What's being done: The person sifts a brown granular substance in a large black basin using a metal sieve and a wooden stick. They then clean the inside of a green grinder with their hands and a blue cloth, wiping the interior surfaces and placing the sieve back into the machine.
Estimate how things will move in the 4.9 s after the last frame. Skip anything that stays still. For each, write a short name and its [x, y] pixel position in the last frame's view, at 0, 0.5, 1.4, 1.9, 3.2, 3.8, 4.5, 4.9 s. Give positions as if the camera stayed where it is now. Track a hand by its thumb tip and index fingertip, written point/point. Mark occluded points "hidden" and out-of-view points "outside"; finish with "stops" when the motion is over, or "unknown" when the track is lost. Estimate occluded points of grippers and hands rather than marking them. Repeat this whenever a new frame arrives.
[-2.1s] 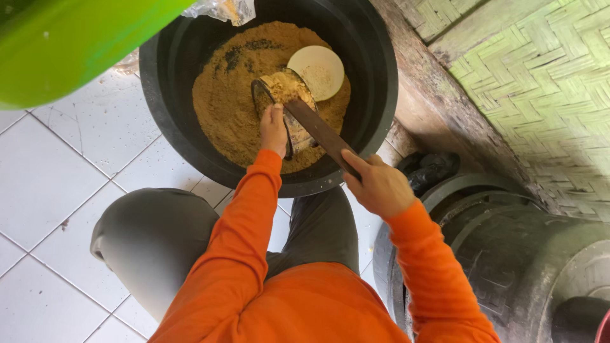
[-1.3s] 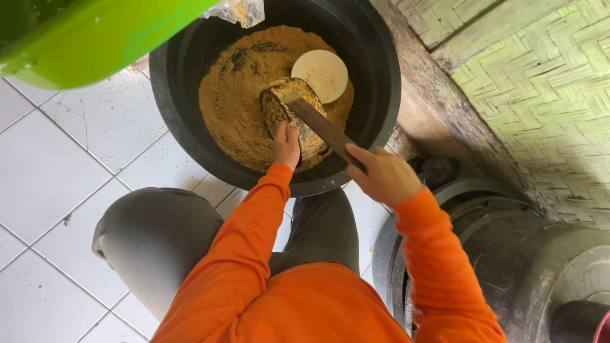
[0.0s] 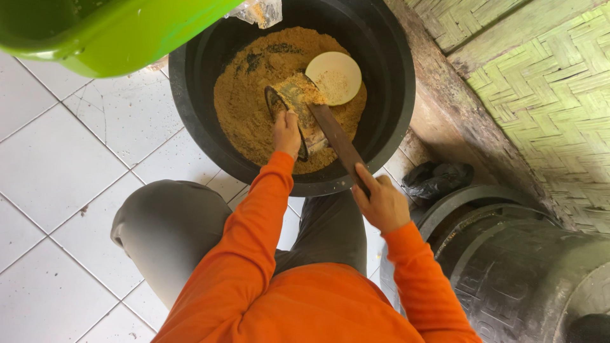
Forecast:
cylindrical metal sieve: [298, 114] [305, 120] [301, 124] [312, 123] [268, 101] [279, 91] [296, 104] [283, 89]
flat brown wooden stick: [341, 148] [361, 138] [355, 161] [366, 148] [351, 107] [350, 136] [325, 146] [318, 134]
left hand: [291, 112]/[293, 113] [298, 113]/[296, 120] [308, 110]/[292, 123] [324, 132]/[320, 137] [238, 125]/[252, 125] [235, 92]/[242, 114] [238, 102]/[255, 94] [244, 112]/[255, 107]
right hand: [354, 189]/[359, 165] [375, 180]/[381, 154] [373, 204]/[377, 181] [387, 188]/[390, 164] [368, 173]/[371, 151] [372, 173]/[373, 155] [353, 170]/[352, 152] [346, 154]/[332, 161]

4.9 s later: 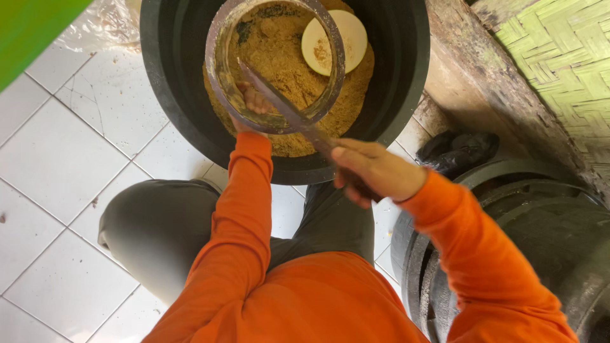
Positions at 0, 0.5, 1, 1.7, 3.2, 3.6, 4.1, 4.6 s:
cylindrical metal sieve: [275, 63] [286, 60] [294, 55] [297, 55] [284, 61] [293, 57] [297, 58] [296, 63]
flat brown wooden stick: [303, 127] [294, 100] [274, 87] [300, 93] [340, 100] [321, 98] [324, 97] [332, 119]
left hand: [233, 94]/[245, 86] [248, 96]/[254, 96] [247, 103]/[256, 97] [231, 77]/[250, 64] [213, 56]/[235, 56] [219, 58]/[234, 74] [231, 55]/[237, 84] [240, 53]/[245, 84]
right hand: [337, 152]/[323, 157] [306, 122]/[283, 132] [290, 103]/[263, 102] [328, 105]/[305, 112] [413, 115]/[388, 86] [388, 131]/[367, 102] [377, 129]/[358, 100] [376, 142]/[374, 136]

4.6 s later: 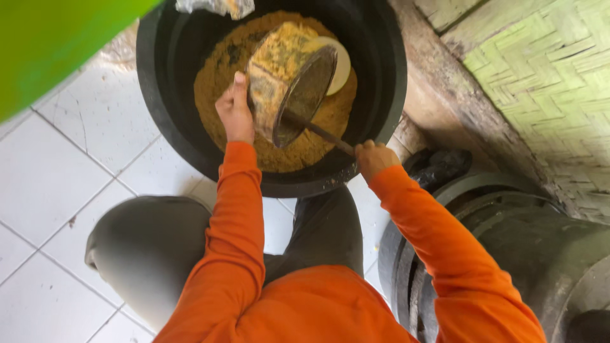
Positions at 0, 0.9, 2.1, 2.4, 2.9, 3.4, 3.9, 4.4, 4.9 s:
cylindrical metal sieve: [291, 85] [280, 93] [261, 85] [256, 83] [292, 72] [291, 69] [319, 74] [300, 59] [258, 57]
flat brown wooden stick: [324, 134] [338, 101] [366, 118] [334, 139] [308, 152] stops
left hand: [240, 74]/[243, 102] [239, 76]/[239, 101] [227, 113]/[239, 108] [229, 108]/[242, 102] [234, 102]/[251, 109] [192, 59]/[205, 61] [223, 58]/[222, 57] [254, 88]/[245, 75] [230, 81]/[235, 86]
right hand: [362, 156]/[360, 151] [361, 134]/[371, 128] [363, 155]/[361, 157] [339, 160]/[335, 162] [322, 95]/[356, 77] [301, 124]/[324, 64] [329, 104]/[381, 60] [355, 87]/[344, 69] [372, 56]/[329, 52]

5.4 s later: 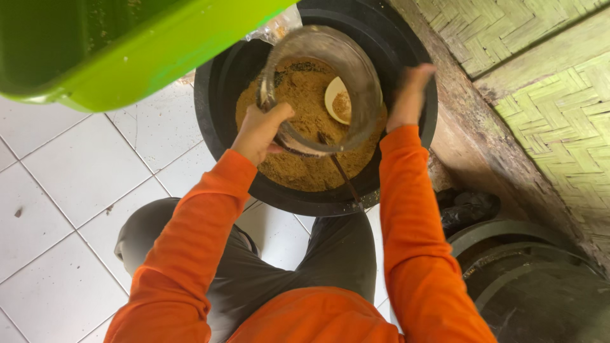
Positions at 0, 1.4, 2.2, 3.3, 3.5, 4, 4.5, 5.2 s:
cylindrical metal sieve: [320, 91] [319, 129] [331, 111] [330, 162] [331, 157] [314, 104] [340, 102] [290, 120]
left hand: [293, 109]/[281, 115] [298, 119]/[266, 92] [284, 100]/[287, 109] [290, 123]/[292, 131] [291, 124]/[292, 132] [315, 133]/[301, 78] [302, 114]/[295, 93] [267, 95]/[278, 94]
right hand: [442, 75]/[429, 69] [407, 86]/[365, 96] [463, 86]/[406, 71] [385, 63]/[343, 92] [375, 76]/[344, 91] [398, 107]/[380, 119] [334, 129]/[334, 109] [330, 184]/[340, 172]

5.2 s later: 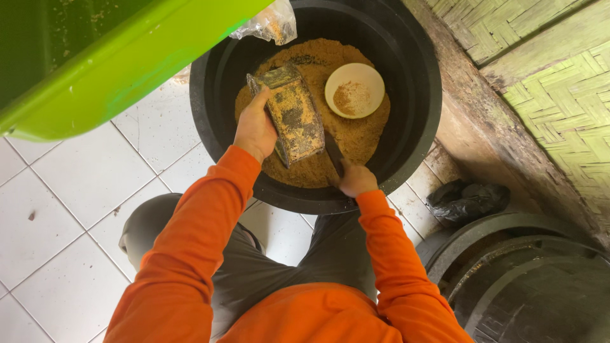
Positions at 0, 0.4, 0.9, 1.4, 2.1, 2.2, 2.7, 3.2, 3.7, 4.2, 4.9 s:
cylindrical metal sieve: [289, 114] [276, 105] [279, 96] [282, 94] [284, 87] [284, 89] [280, 82] [280, 82] [287, 94] [280, 86] [280, 102]
flat brown wooden stick: [335, 158] [357, 134] [340, 173] [339, 175] [325, 176] [326, 177] [321, 168] [328, 168] [329, 161] [328, 186] [320, 176]
left hand: [264, 89]/[276, 88] [252, 82]/[262, 80] [252, 75]/[260, 74] [259, 74]/[271, 69] [259, 73]/[278, 70] [265, 76]/[279, 70] [271, 81]/[269, 77] [272, 78]/[278, 77] [265, 73]/[270, 67] [245, 59]/[259, 62] [237, 63]/[250, 73]
right hand: [333, 178]/[344, 165] [366, 177]/[374, 152] [350, 225]/[360, 181] [347, 222]/[357, 178] [331, 218]/[345, 173] [329, 218]/[344, 171] [323, 205]/[341, 161] [338, 210]/[351, 164] [338, 210]/[351, 168] [341, 229]/[351, 188] [335, 225]/[345, 183]

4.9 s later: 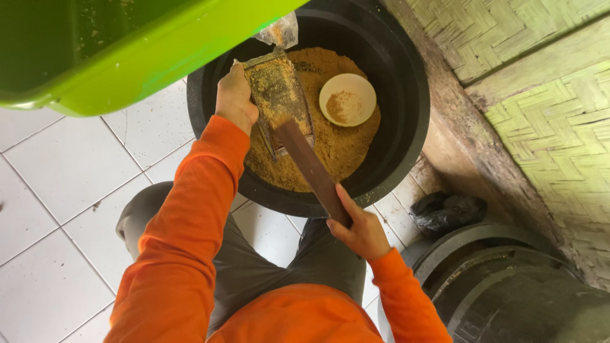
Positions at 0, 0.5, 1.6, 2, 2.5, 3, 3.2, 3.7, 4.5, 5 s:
cylindrical metal sieve: [276, 102] [276, 89] [287, 84] [287, 81] [287, 90] [285, 87] [287, 85] [297, 83] [304, 126] [267, 88]
flat brown wooden stick: [315, 175] [308, 166] [318, 165] [321, 166] [330, 174] [336, 138] [330, 148] [341, 171] [327, 171] [346, 162]
left hand: [237, 61]/[249, 72] [237, 61]/[248, 64] [278, 81]/[281, 68] [282, 82]/[286, 70] [286, 86]/[284, 84] [296, 106]/[291, 91] [295, 110]/[287, 81] [293, 116]/[301, 84] [293, 92]/[304, 100] [240, 75]/[237, 76]
right hand: [328, 223]/[339, 182] [322, 219]/[337, 180] [326, 209]/[342, 168] [327, 208]/[344, 171] [338, 221]/[352, 184] [327, 181]/[352, 145] [327, 192]/[350, 155] [341, 201]/[356, 156] [333, 216]/[350, 176] [342, 201]/[361, 174]

